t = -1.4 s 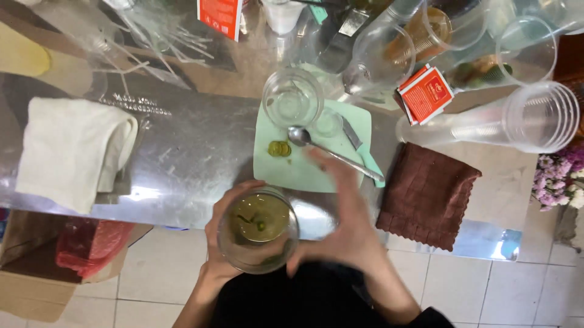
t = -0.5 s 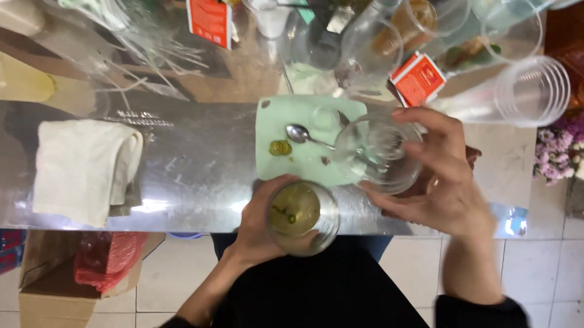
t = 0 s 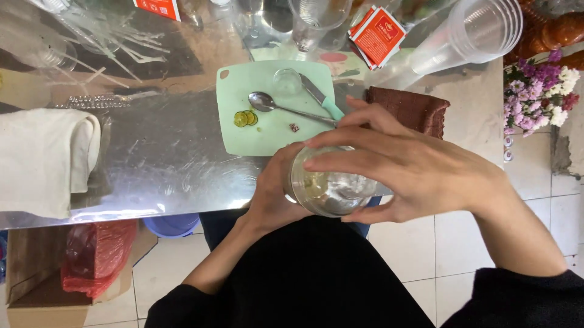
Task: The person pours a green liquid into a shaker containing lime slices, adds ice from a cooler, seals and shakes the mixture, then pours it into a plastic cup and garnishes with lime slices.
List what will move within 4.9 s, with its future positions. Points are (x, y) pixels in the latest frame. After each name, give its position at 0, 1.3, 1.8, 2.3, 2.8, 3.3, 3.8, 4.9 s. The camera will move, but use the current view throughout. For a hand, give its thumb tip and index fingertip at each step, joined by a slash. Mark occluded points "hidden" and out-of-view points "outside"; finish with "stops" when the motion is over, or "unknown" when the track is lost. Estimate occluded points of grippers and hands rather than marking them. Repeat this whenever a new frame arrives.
clear plastic shaker body: (315, 185) (303, 185) (307, 178) (307, 184) (305, 179) (301, 179) (299, 181) (424, 307)
clear domed strainer lid: (339, 182) (302, 129) (310, 177) (310, 182) (313, 185) (308, 185) (306, 187) outside
small clear shaker cap: (287, 83) (287, 83) (287, 83) (287, 83) (287, 83) (368, 121) (316, 181) outside
left hand: (328, 204)/(302, 145) (315, 190)/(289, 157) (319, 192)/(297, 147) (322, 189)/(303, 154) (320, 195)/(290, 149) (247, 201)/(246, 182) (282, 142)/(313, 158) (388, 227)/(380, 242)
right hand: (344, 216)/(313, 168) (316, 116)/(280, 102) (289, 225)/(303, 179) (303, 229)/(301, 171) (311, 110)/(317, 63) (354, 153)/(366, 98) (319, 219)/(282, 173) outside

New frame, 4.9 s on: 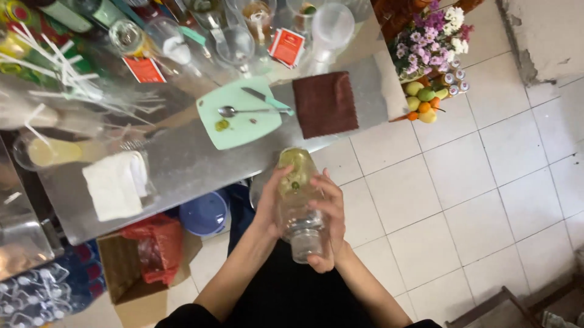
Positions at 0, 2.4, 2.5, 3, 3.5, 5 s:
clear plastic shaker body: (297, 182) (401, 264) (386, 190) (392, 212) (424, 215) (384, 206)
clear domed strainer lid: (303, 221) outside (396, 236) (391, 271) (413, 271) (379, 273)
small clear shaker cap: (308, 246) outside (409, 273) (399, 310) (418, 314) (384, 315)
left hand: (291, 160)/(306, 173) (343, 218)/(394, 206) (340, 149)/(366, 131) (393, 183)/(390, 152) (397, 174)/(410, 145) (365, 180)/(383, 156)
right hand: (328, 254)/(306, 205) (361, 264)/outside (342, 253)/(430, 319) (396, 322)/(415, 211) (423, 298)/(466, 192) (374, 251)/(412, 207)

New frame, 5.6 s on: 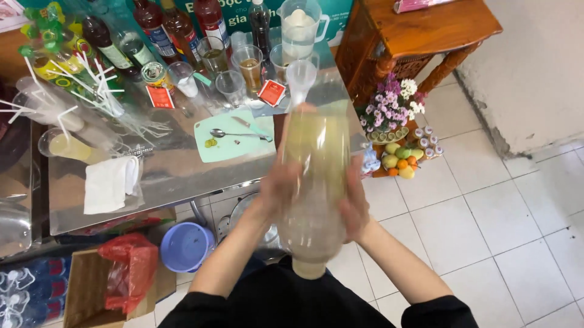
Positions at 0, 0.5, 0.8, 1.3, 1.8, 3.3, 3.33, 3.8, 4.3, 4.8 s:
clear plastic shaker body: (316, 166) (312, 123) (310, 119) (320, 151) (331, 152) (319, 140) (317, 139) (316, 174) (306, 179) (310, 187)
clear domed strainer lid: (311, 236) (318, 175) (318, 158) (314, 210) (315, 229) (334, 170) (331, 168) (341, 187) (336, 146) (342, 155)
small clear shaker cap: (309, 266) (321, 203) (322, 182) (311, 238) (305, 266) (344, 189) (341, 188) (356, 194) (356, 126) (362, 133)
left hand: (304, 147)/(304, 102) (316, 96)/(311, 83) (298, 102)/(310, 104) (308, 149)/(317, 98) (309, 129)/(328, 123) (302, 111)/(319, 115) (303, 112)/(321, 118) (297, 140)/(314, 148) (280, 161)/(302, 170) (288, 180)/(302, 184)
right hand: (355, 149)/(311, 147) (337, 203)/(363, 165) (334, 151)/(342, 118) (329, 202)/(337, 199) (337, 164)/(339, 141) (335, 181)/(360, 143) (338, 198)/(353, 136) (337, 193)/(341, 132) (307, 194)/(378, 119) (302, 192)/(373, 121)

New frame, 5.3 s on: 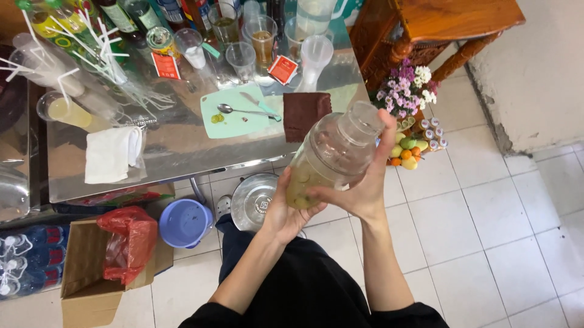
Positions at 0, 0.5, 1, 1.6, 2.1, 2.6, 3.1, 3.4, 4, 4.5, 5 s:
clear plastic shaker body: (318, 171) (422, 132) (376, 154) (363, 162) (351, 142) (343, 155) (374, 125) (378, 124) (357, 150) (351, 130) (279, 154)
clear domed strainer lid: (347, 138) (366, 142) (419, 138) (418, 147) (406, 136) (399, 136) (423, 124) (428, 124) (408, 131) (404, 117) (281, 157)
small clear shaker cap: (363, 121) (342, 147) (436, 132) (445, 139) (429, 134) (423, 128) (442, 124) (449, 125) (432, 123) (427, 113) (284, 158)
left hand: (288, 162)/(317, 171) (230, 159)/(242, 154) (217, 168)/(231, 157) (229, 170)/(242, 143) (218, 170)/(228, 139) (217, 170)/(232, 137) (217, 165)/(232, 135) (223, 161)/(235, 134) (228, 165)/(237, 139) (238, 155)/(250, 141) (269, 143)/(287, 153)
right hand: (302, 186)/(388, 102) (439, 137)/(424, 113) (430, 145)/(407, 126) (400, 149)/(422, 132) (408, 143)/(405, 127) (393, 142)/(388, 124) (433, 130)/(410, 112) (409, 131)/(396, 117) (406, 132)/(406, 123) (393, 112)/(422, 129) (261, 171)/(289, 116)

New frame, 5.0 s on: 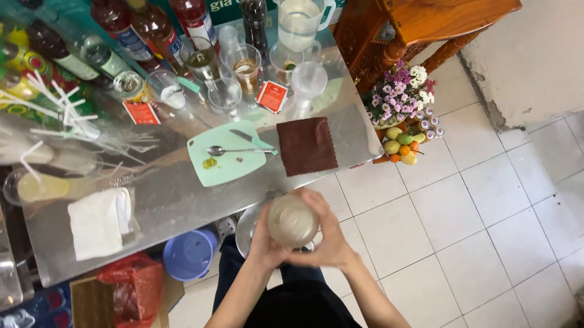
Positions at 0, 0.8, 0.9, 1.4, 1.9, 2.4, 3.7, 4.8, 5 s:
clear plastic shaker body: (291, 219) (227, 199) (238, 196) (281, 152) (271, 143) (273, 160) (266, 106) (270, 114) (269, 114)
clear domed strainer lid: (294, 221) (227, 200) (241, 197) (284, 143) (272, 135) (271, 146) (264, 97) (267, 105) (267, 98)
small clear shaker cap: (297, 222) (234, 209) (250, 206) (292, 147) (275, 133) (276, 145) (297, 112) hidden hidden
left hand: (275, 198)/(295, 202) (221, 189)/(237, 198) (222, 194)/(241, 200) (287, 182)/(266, 148) (290, 163)/(268, 133) (287, 169)/(271, 135) (281, 117)/(256, 84) (280, 127)/(268, 97) (279, 132)/(267, 98)
right hand: (278, 255)/(301, 192) (202, 214)/(233, 178) (213, 205)/(248, 171) (269, 166)/(291, 129) (270, 154)/(273, 126) (267, 164)/(267, 138) (291, 121)/(307, 96) (252, 121)/(262, 88) (256, 121)/(259, 84)

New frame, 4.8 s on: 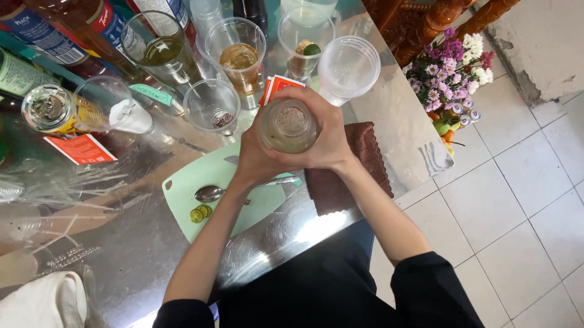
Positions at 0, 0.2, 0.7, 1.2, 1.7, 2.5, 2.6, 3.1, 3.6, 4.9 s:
clear plastic shaker body: (287, 133) (287, 134) (287, 132) (288, 133) (287, 134) (282, 132) (280, 133) (269, 144) (264, 165) (258, 173)
clear domed strainer lid: (288, 124) (293, 117) (291, 99) (294, 99) (293, 115) (353, 142) (348, 141) (339, 144) stops
stack of clear plastic cups: (347, 70) (347, 70) (347, 70) (347, 70) (347, 70) (347, 70) (347, 70) (347, 70) (344, 68) (363, 62)
left hand: (307, 152)/(281, 105) (307, 161)/(279, 106) (308, 156)/(278, 96) (311, 157)/(277, 103) (310, 154)/(278, 98) (306, 153)/(268, 102) (304, 154)/(265, 101) (293, 164)/(256, 114) (290, 184)/(251, 131) (287, 193)/(245, 138)
right hand: (264, 154)/(275, 95) (272, 154)/(272, 88) (309, 129)/(296, 60) (318, 133)/(305, 51) (301, 141)/(300, 78) (340, 171)/(377, 129) (335, 168)/(369, 130) (337, 171)/(368, 125) (364, 84)/(359, 83) (363, 87)/(383, 73)

